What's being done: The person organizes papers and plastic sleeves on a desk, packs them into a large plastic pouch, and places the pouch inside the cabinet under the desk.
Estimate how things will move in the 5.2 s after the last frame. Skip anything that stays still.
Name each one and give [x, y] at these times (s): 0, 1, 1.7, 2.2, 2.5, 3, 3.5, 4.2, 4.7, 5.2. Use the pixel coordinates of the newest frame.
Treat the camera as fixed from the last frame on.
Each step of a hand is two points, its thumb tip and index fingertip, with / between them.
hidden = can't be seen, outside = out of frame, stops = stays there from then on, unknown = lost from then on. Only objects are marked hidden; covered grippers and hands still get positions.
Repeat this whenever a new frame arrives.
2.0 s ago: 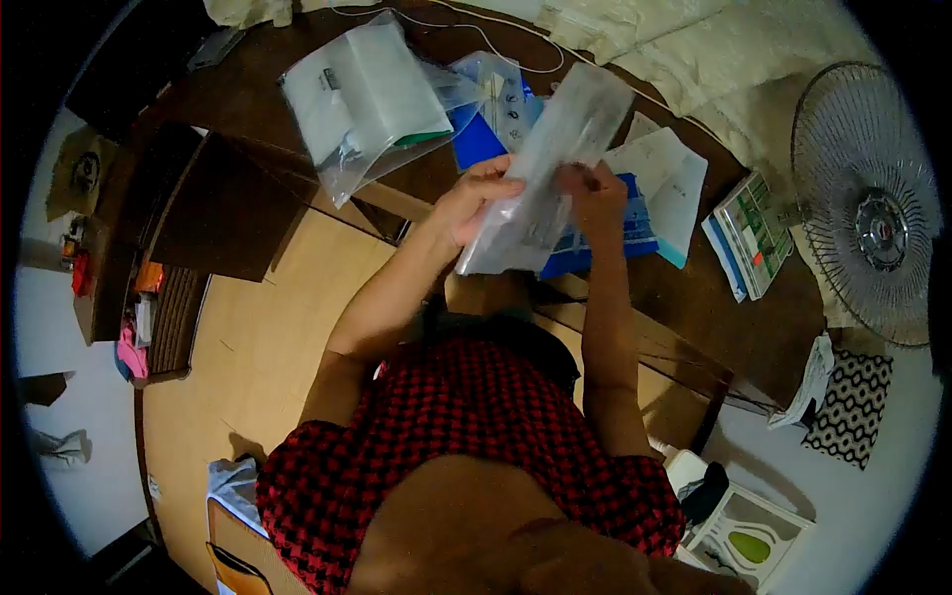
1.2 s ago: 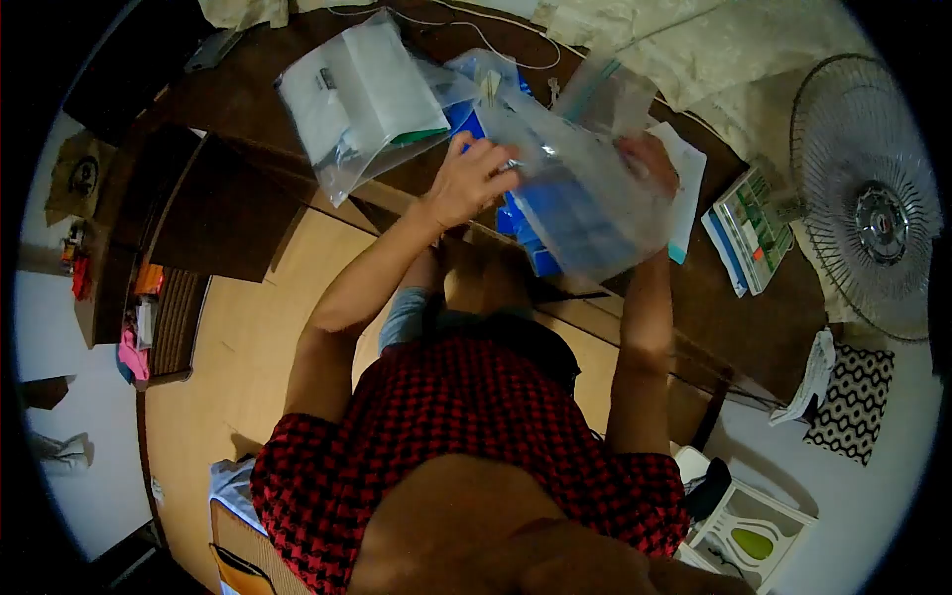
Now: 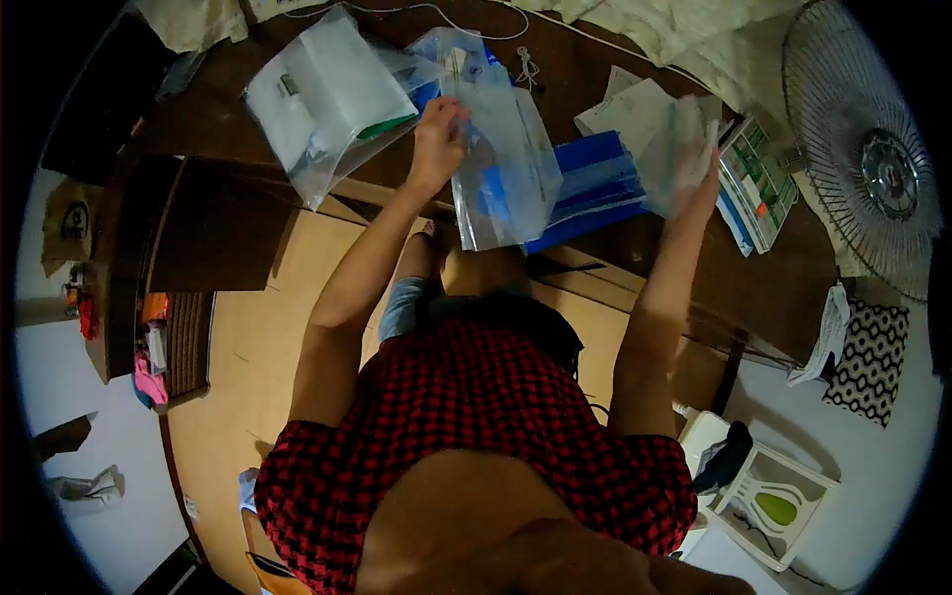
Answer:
large clear plastic sleeve: [503, 167] [493, 169] [513, 187] [498, 194] [498, 198] [529, 190] [512, 201] [520, 203] [475, 169] [444, 160]
clear zip bag with white label: [681, 153] [515, 161] [505, 180] [492, 182] [491, 188] [475, 169] [486, 167] [493, 183] [429, 187] [389, 165]
left hand: [463, 131]/[467, 111] [457, 140]/[454, 131] [452, 157]/[452, 168] [446, 161]/[442, 169] [449, 166]/[446, 176] [420, 168]/[420, 175] [426, 167]/[432, 167] [430, 163]/[427, 153] [359, 182]/[359, 179] [323, 186]/[319, 178]
right hand: [704, 147]/[714, 138] [528, 141]/[525, 129] [548, 148]/[555, 130] [544, 172]/[558, 150] [558, 142]/[558, 135] [610, 129]/[607, 121] [540, 138]/[538, 140] [552, 170]/[550, 179] [615, 193]/[623, 174] [614, 153]/[605, 137]

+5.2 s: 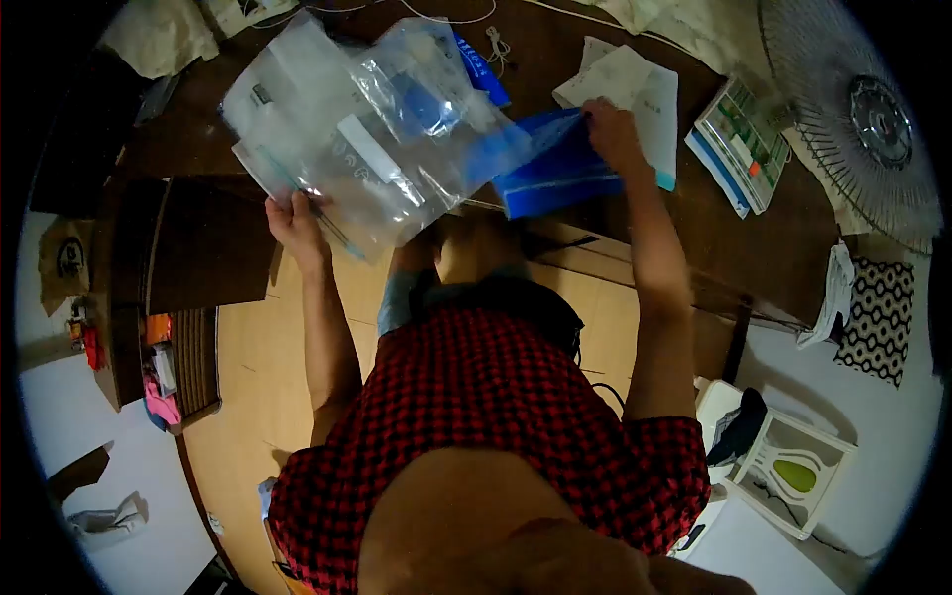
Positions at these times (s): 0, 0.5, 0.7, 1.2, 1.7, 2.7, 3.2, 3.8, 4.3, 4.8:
large clear plastic sleeve: [416, 149] [420, 152] [454, 151] [491, 143] [484, 150] [478, 168] [479, 164] [472, 162] [444, 193] hidden
clear zip bag with white label: [361, 161] [373, 163] [410, 157] [453, 133] [442, 148] [435, 162] [437, 169] [435, 171] [421, 182] hidden
stack of blue plastic sleeves: [553, 164] [600, 127] [613, 130] [628, 123] [637, 128] [638, 133] [634, 132] [612, 62] [476, 40] [434, 168]
left hand: [298, 190]/[293, 182] [311, 191]/[307, 184] [344, 176]/[342, 170] [400, 129]/[401, 113] [385, 151]/[383, 135] [377, 170]/[375, 154] [381, 176]/[378, 161] [384, 177]/[383, 167] [367, 194]/[336, 177] [354, 191]/[384, 183]
right hand: [593, 123]/[582, 108] [646, 117]/[661, 112] [666, 123]/[673, 120] [685, 119]/[704, 100] [643, 136]/[641, 138] [709, 151]/[724, 162] [704, 127]/[713, 137] [692, 10]/[708, 18] outside [563, 129]/[567, 137]

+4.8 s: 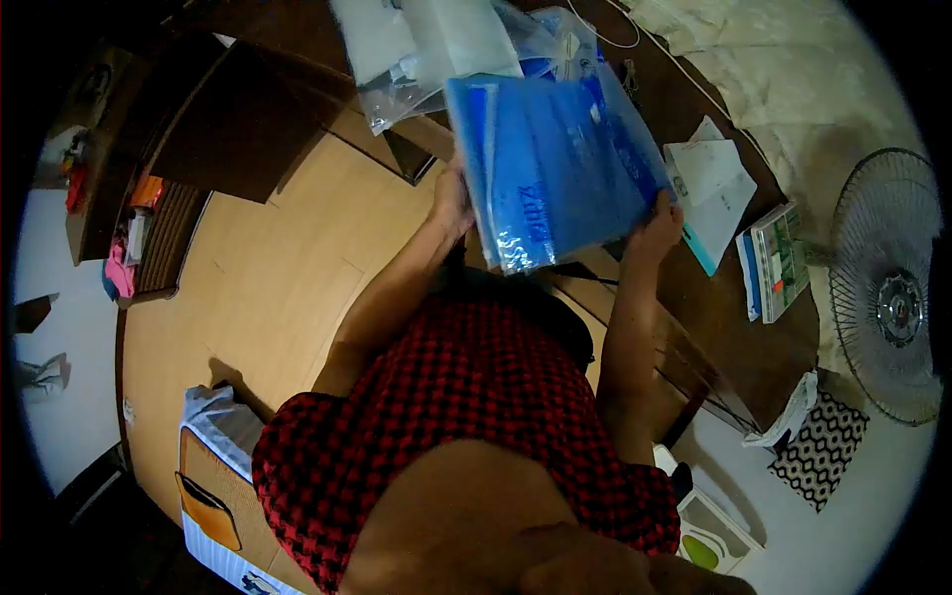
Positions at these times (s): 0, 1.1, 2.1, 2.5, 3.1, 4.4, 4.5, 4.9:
large clear plastic sleeve: hidden [619, 236] [629, 238] [587, 252] [611, 235] [590, 239] [587, 238] [599, 237]
stack of blue plastic sleeves: [558, 167] [565, 170] [572, 169] [575, 162] stops
left hand: [461, 145]/[489, 151] [495, 152]/[504, 155] [516, 146]/[518, 150] [515, 137]/[522, 145] [513, 144]/[517, 146] [515, 147]/[519, 151] [512, 148]/[516, 152] [519, 146]/[521, 148]
right hand: [667, 189]/[666, 197] [506, 167]/[513, 147] [532, 196]/[538, 182] [604, 237]/[604, 227] [588, 225]/[602, 209] [622, 191]/[623, 175] [613, 192]/[609, 180] [595, 214]/[612, 185]

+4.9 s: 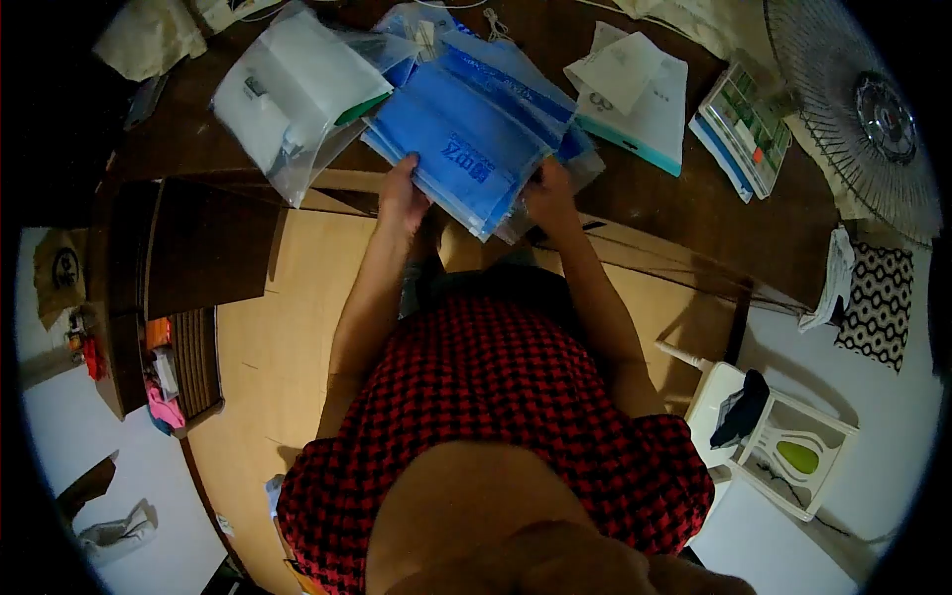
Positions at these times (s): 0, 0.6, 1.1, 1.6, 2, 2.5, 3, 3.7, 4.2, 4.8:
large clear plastic sleeve: [535, 193] [547, 194] [525, 222] [503, 242] [502, 246] [497, 247] [445, 209] [513, 239] [513, 221] [499, 210]
clear zip bag with white label: hidden [732, 139] [661, 97] stops
stack of blue plastic sleeves: [473, 137] [472, 140] [460, 159] [442, 167] [447, 171] [445, 172] [447, 163] [482, 151] [492, 136] [497, 141]
left hand: [414, 152]/[424, 150] [419, 163]/[421, 160] [400, 189]/[404, 184] [389, 206]/[391, 199] [394, 208]/[396, 201] [385, 215]/[385, 204] [374, 222]/[369, 206] [388, 182]/[378, 161] [405, 152]/[407, 144] [413, 150]/[412, 139]
right hand: [519, 175]/[521, 139] [738, 171]/[752, 149] [690, 132]/[696, 130] [517, 124]/[528, 110] [531, 128]/[536, 114] [545, 125]/[553, 115] [531, 128]/[542, 109] [597, 121]/[597, 112] [592, 120]/[601, 104] [466, 220]/[444, 175]

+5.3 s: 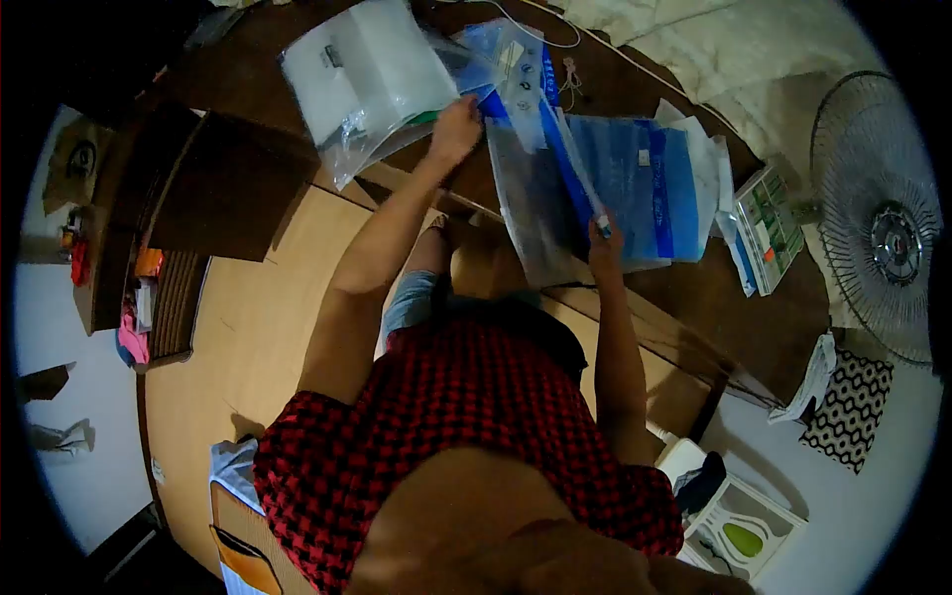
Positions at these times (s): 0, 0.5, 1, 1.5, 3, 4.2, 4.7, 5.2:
stack of blue plastic sleeves: [622, 186] [635, 173] [655, 169] [645, 169] [688, 198] [688, 198] [688, 198] [614, 193]
single blue plastic sleeve: [513, 97] [513, 97] [513, 97] [513, 97] [663, 69] [565, 147] [630, 173] [619, 183]
small clear bag with printed symbols: [513, 67] [515, 72] [494, 15] [465, 6] [464, 15] stops
left hand: [477, 108]/[474, 96] [502, 94]/[488, 83] outside outside outside [607, 218]/[616, 194] [539, 147]/[561, 131] [546, 152]/[540, 138]
right hand: [585, 222]/[592, 199] [598, 214]/[603, 209] [593, 214]/[595, 202] [584, 232]/[580, 199] [571, 227]/[573, 196] [645, 194]/[643, 185] [693, 233]/[696, 228] [682, 242]/[684, 232]

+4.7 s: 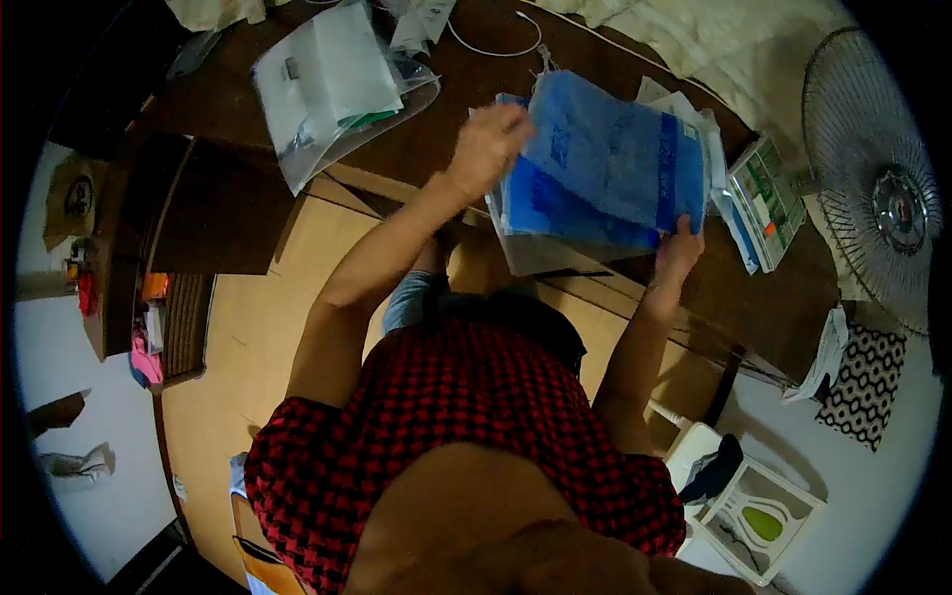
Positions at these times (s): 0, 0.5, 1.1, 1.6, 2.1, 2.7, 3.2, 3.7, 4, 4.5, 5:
stack of blue plastic sleeves: [565, 208] [579, 179] [589, 175] [583, 172] [590, 175] [586, 174] [606, 176] [618, 189] [611, 187] [625, 178] [564, 163]
single blue plastic sleeve: [614, 156] [601, 167] [597, 172] [589, 170] [596, 173] [589, 173] [610, 176] hidden hidden hidden [566, 157]
left hand: [511, 139]/[530, 121] [522, 143]/[516, 129] [508, 136]/[505, 129] [522, 143]/[506, 137] [518, 147]/[490, 121] [515, 147]/[492, 133] [543, 128]/[533, 116] [633, 157]/[615, 151] [573, 166]/[543, 146] [593, 148]/[590, 150] [517, 156]/[538, 153]
right hand: [685, 213]/[689, 207] [675, 222]/[676, 212] [678, 225]/[680, 209] [671, 221]/[675, 207] [673, 216]/[691, 203] [664, 210]/[687, 190] [585, 192]/[589, 171] [641, 185]/[632, 169] [644, 185]/[634, 167] [633, 181]/[629, 163] [539, 237]/[554, 175]

